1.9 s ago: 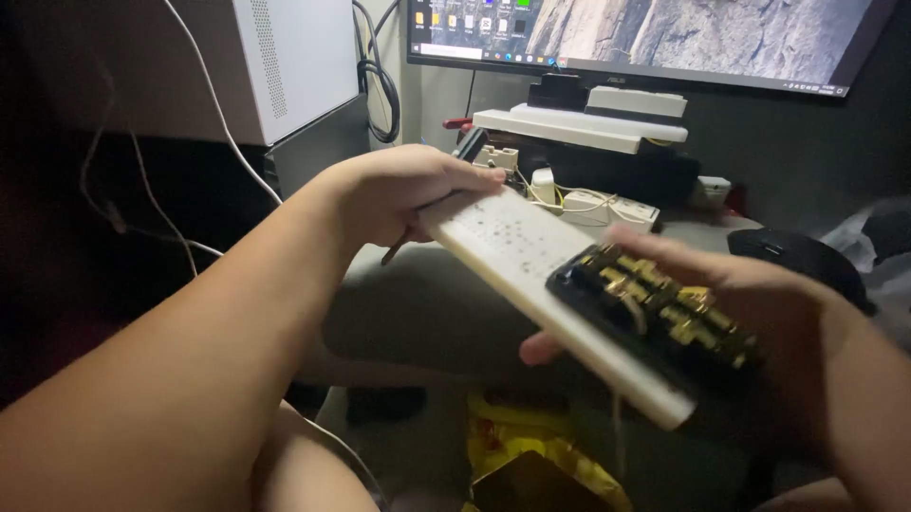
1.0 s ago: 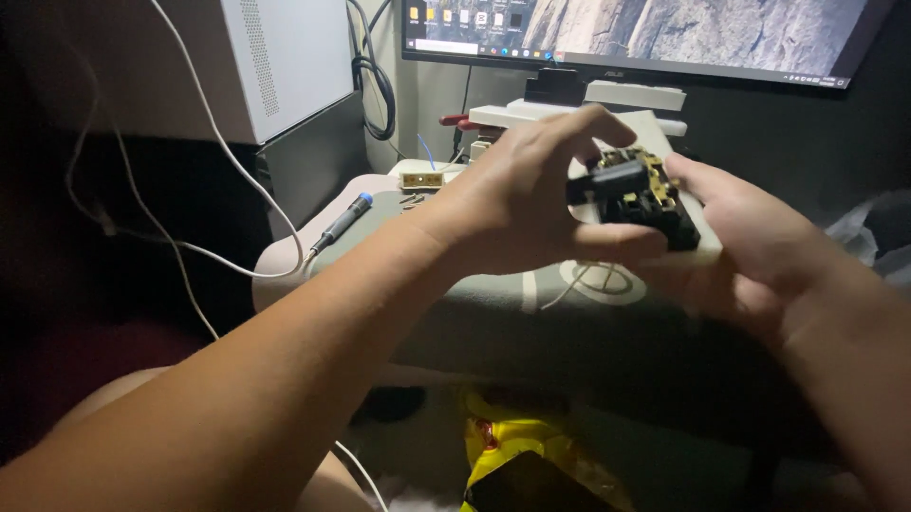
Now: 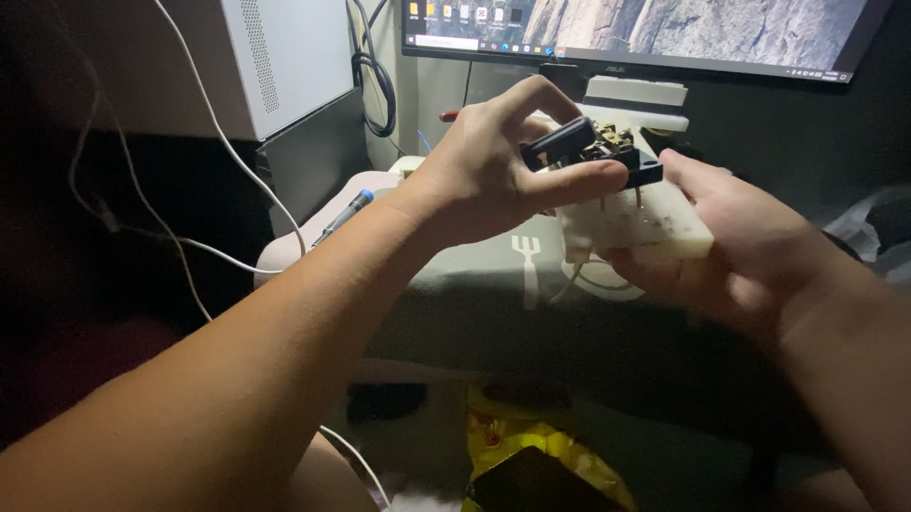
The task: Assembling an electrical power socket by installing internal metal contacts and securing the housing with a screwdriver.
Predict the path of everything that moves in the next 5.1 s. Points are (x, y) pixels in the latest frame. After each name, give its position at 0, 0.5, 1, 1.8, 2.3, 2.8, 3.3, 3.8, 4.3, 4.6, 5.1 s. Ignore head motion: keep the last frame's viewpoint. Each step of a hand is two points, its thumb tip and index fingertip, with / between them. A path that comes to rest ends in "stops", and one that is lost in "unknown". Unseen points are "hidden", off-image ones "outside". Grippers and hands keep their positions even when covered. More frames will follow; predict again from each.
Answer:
white perforated base plate: (633, 202) (647, 163) (645, 169) (635, 162) (631, 155) (625, 166) (623, 172) (623, 176) (624, 175) (623, 174) (631, 156)
black socket block with brass contacts: (605, 156) (640, 182) (632, 183) (627, 180) (623, 179) (618, 188) (614, 194) (616, 198) (618, 198) (618, 195) (629, 185)
black-handled screwdriver: (548, 148) (584, 174) (583, 175) (579, 174) (580, 175) (574, 185) (572, 190) (569, 192) (570, 193) (571, 194) (573, 186)
left hand: (614, 180)/(576, 137) (646, 237)/(616, 136) (632, 242)/(616, 131) (621, 241)/(613, 131) (623, 243)/(620, 127) (614, 248)/(613, 137) (600, 252)/(612, 142) (595, 255)/(614, 141) (603, 261)/(616, 142) (600, 258)/(606, 113) (610, 257)/(613, 83)
right hand: (659, 151)/(599, 179) (666, 145)/(611, 148) (659, 146)/(607, 147) (612, 216)/(609, 146) (653, 149)/(599, 137) (659, 154)/(603, 165) (634, 162)/(600, 169) (631, 170)/(595, 172) (629, 168)/(597, 175) (628, 169)/(597, 177) (643, 151)/(602, 156)

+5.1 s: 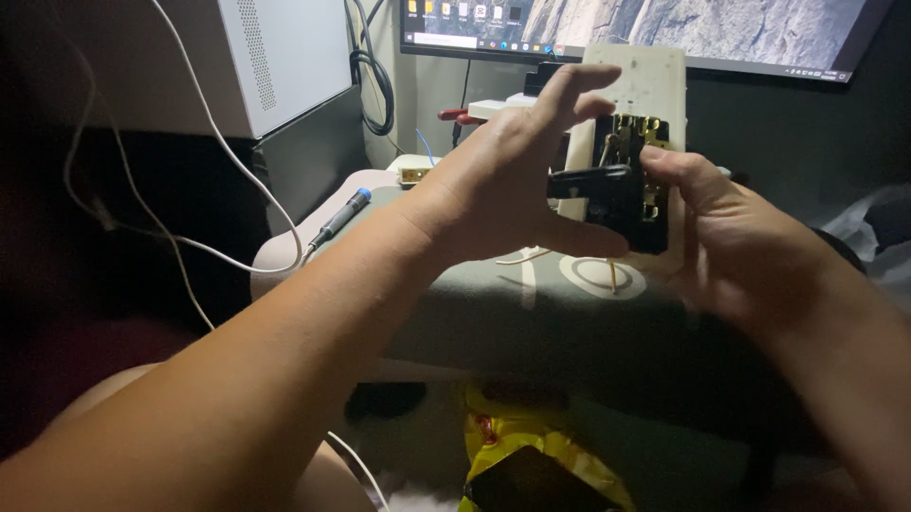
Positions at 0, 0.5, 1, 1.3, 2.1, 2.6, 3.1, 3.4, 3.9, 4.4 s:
white perforated base plate: (631, 154) (640, 141) (638, 148) (636, 149) (658, 144) (670, 169) (667, 170) (668, 169) (674, 168) (689, 171)
black socket block with brass contacts: (628, 183) (640, 171) (640, 175) (638, 176) (650, 178) (656, 189) (653, 190) (651, 189) (652, 188) (661, 189)
black-handled screwdriver: (572, 183) (558, 170) (560, 173) (563, 181) (438, 86) (394, 149) (425, 175) (434, 181) (466, 114) (579, 157)
left hand: (609, 255)/(613, 80) (607, 235)/(596, 130) (610, 237)/(594, 128) (611, 247)/(610, 111) (446, 98)/(450, 76) (391, 176)/(373, 177) (431, 207)/(400, 204) (444, 217)/(403, 206) (485, 137)/(494, 146) (628, 200)/(626, 182)
right hand: (643, 149)/(601, 154) (658, 138)/(616, 141) (656, 139)/(622, 147) (654, 140)/(612, 149) (669, 155)/(636, 145) (676, 167)/(654, 157) (673, 166)/(655, 158) (670, 166)/(652, 158) (665, 166)/(667, 155) (675, 163)/(680, 151)

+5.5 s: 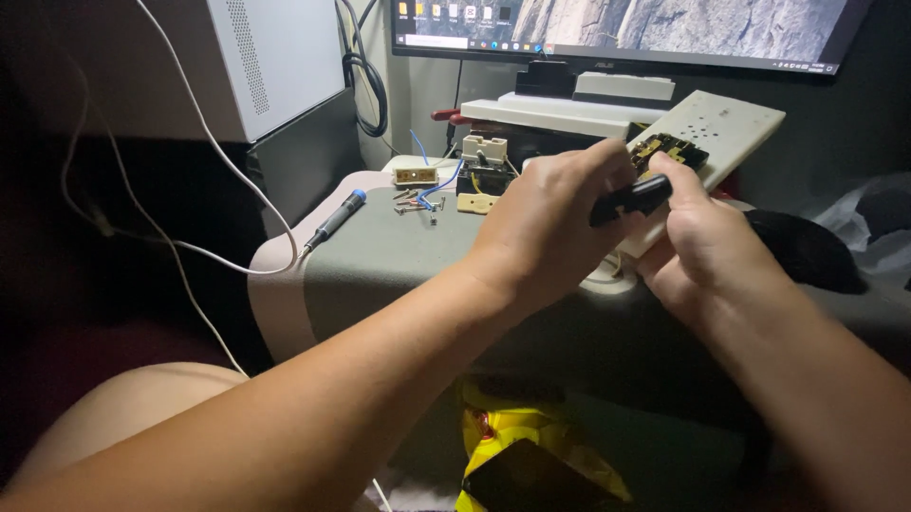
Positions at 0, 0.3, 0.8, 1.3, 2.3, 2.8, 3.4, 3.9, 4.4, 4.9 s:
white perforated base plate: (683, 168) (686, 170) (684, 167) (684, 167) (693, 162) (692, 162) (697, 160) stops
black socket block with brass contacts: (658, 171) (652, 186) stops
black-handled screwdriver: (616, 205) (597, 128) (555, 115) (558, 120) (579, 160) (577, 165) (580, 178) (591, 171) (594, 181) (585, 173)
small metal screw: (630, 213) (633, 220) (625, 227) (624, 228) (626, 233) stops
left hand: (634, 216)/(620, 190) (634, 144)/(622, 144) (613, 99)/(551, 68) (615, 116)/(562, 88) (612, 114)/(594, 114) (596, 148)/(608, 112) (586, 152)/(594, 121) (584, 148)/(630, 108) (617, 137)/(629, 109) (590, 157)/(633, 103)
right hand: (658, 155)/(662, 152) (662, 159)/(666, 158) (653, 158)/(669, 168) (652, 158)/(665, 171) (652, 163)/(653, 175) (655, 163)/(670, 181) stops

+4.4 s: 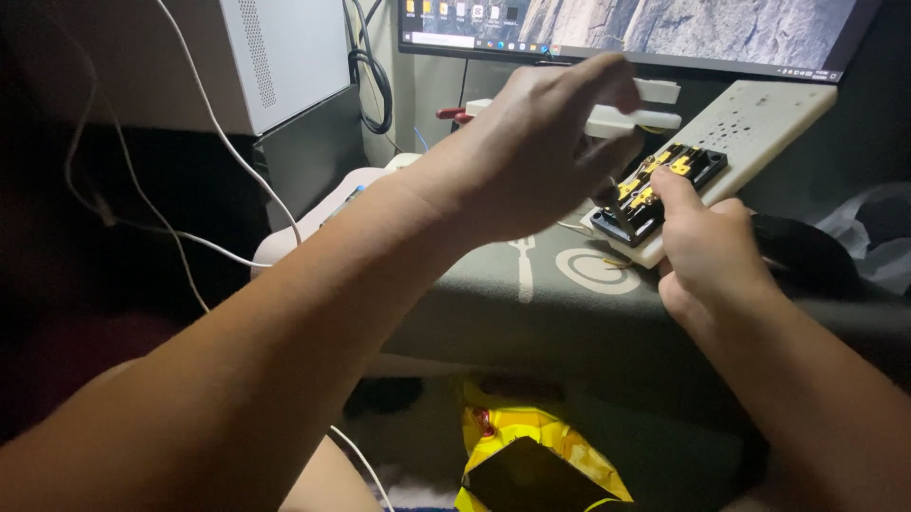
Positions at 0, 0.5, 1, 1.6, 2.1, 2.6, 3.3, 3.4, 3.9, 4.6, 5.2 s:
black-handled screwdriver: (599, 182) (590, 173) (589, 169) (584, 188) (591, 180) (583, 184) (586, 190) (584, 191) (589, 180) (590, 188) (581, 190)
left hand: (624, 139)/(636, 111) (596, 158)/(640, 105) (586, 167)/(633, 117) (604, 152)/(600, 130) (588, 158)/(634, 105) (615, 136)/(598, 110) (600, 136)/(602, 116) (583, 149)/(614, 115) (584, 161)/(632, 106) (583, 161)/(628, 112) (589, 145)/(607, 118)

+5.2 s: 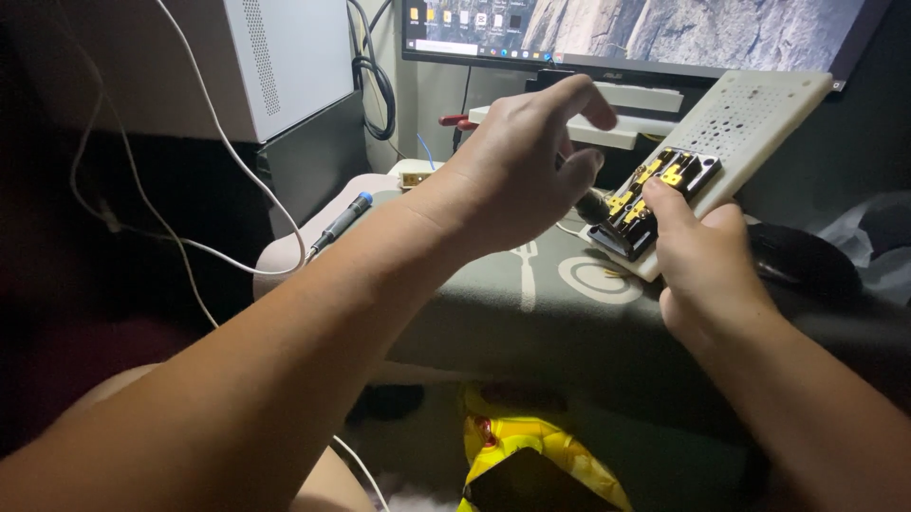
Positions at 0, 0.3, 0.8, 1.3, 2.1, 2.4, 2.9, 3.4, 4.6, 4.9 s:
white perforated base plate: (703, 166) (704, 167) (703, 167) (645, 153) (625, 186) (622, 185) (619, 186) (617, 184) (590, 182) (587, 185)
black socket block with brass contacts: (655, 202) (654, 203) (655, 201) (632, 181) (626, 208) (623, 210) (620, 211) (616, 213) (589, 222) (587, 225)
black-handled screwdriver: (585, 199) (591, 203) (590, 187) (496, 221) (343, 228) hidden hidden hidden (480, 214) (484, 222)
left hand: (593, 155)/(612, 128) (597, 162)/(626, 127) (615, 165)/(645, 113) (532, 113)/(549, 120) (373, 167)/(390, 178) (401, 194)/(391, 194) (414, 218)/(391, 215) (410, 219)/(387, 208) (563, 159)/(553, 110) (567, 153)/(555, 123)
right hand: (655, 177)/(685, 190) (653, 180)/(684, 194) (659, 174)/(680, 187) (657, 157)/(623, 141) (647, 168)/(601, 167) (645, 172)/(606, 168) (640, 174)/(600, 169) (635, 177)/(595, 174) (609, 185)/(589, 183) (604, 186)/(583, 188)

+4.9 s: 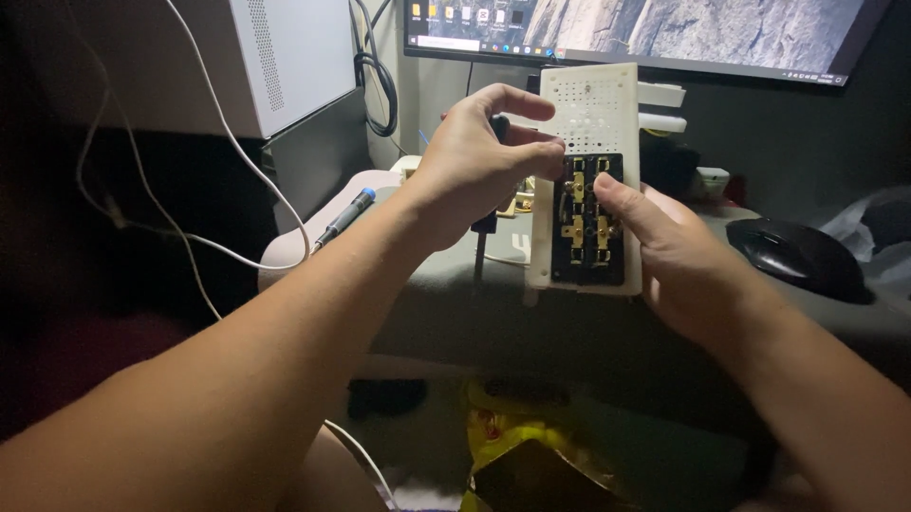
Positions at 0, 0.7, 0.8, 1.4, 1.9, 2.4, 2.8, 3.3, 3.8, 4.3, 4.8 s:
white perforated base plate: (588, 179) (588, 181) (588, 181) (604, 190) (610, 195) (615, 195) (616, 194) (620, 193) (621, 190) (624, 186) (626, 193)
black socket block with brass contacts: (588, 219) (589, 219) (588, 219) (598, 221) (602, 226) (609, 230) (611, 228) (616, 228) stops
black-handled screwdriver: (485, 216) (482, 235) (479, 244) (487, 257) (493, 268) (494, 258) (494, 257) (488, 264) (486, 273) (494, 260) (488, 273)
small metal screw: (562, 151) (560, 156) (560, 157) (577, 157) (579, 159) (583, 162) (590, 159) (596, 156) (590, 162) (592, 169) (595, 169)
left hand: (568, 147)/(556, 118) (557, 149)/(561, 129) (555, 152)/(563, 129) (566, 156)/(577, 143) (573, 161)/(580, 150) (580, 163)/(581, 148) (590, 158)/(594, 150) (592, 158)/(600, 164) (587, 161)/(588, 169) (588, 167)/(591, 168) (587, 169)/(595, 168)
right hand: (605, 179)/(584, 182) (603, 181)/(584, 178) (601, 181)/(580, 180) (606, 175)/(567, 176) (608, 178)/(569, 189) (608, 179)/(569, 183) (613, 176)/(567, 185) (612, 180)/(568, 187) (603, 178)/(577, 202) (604, 188)/(589, 185) (607, 183)/(590, 192)

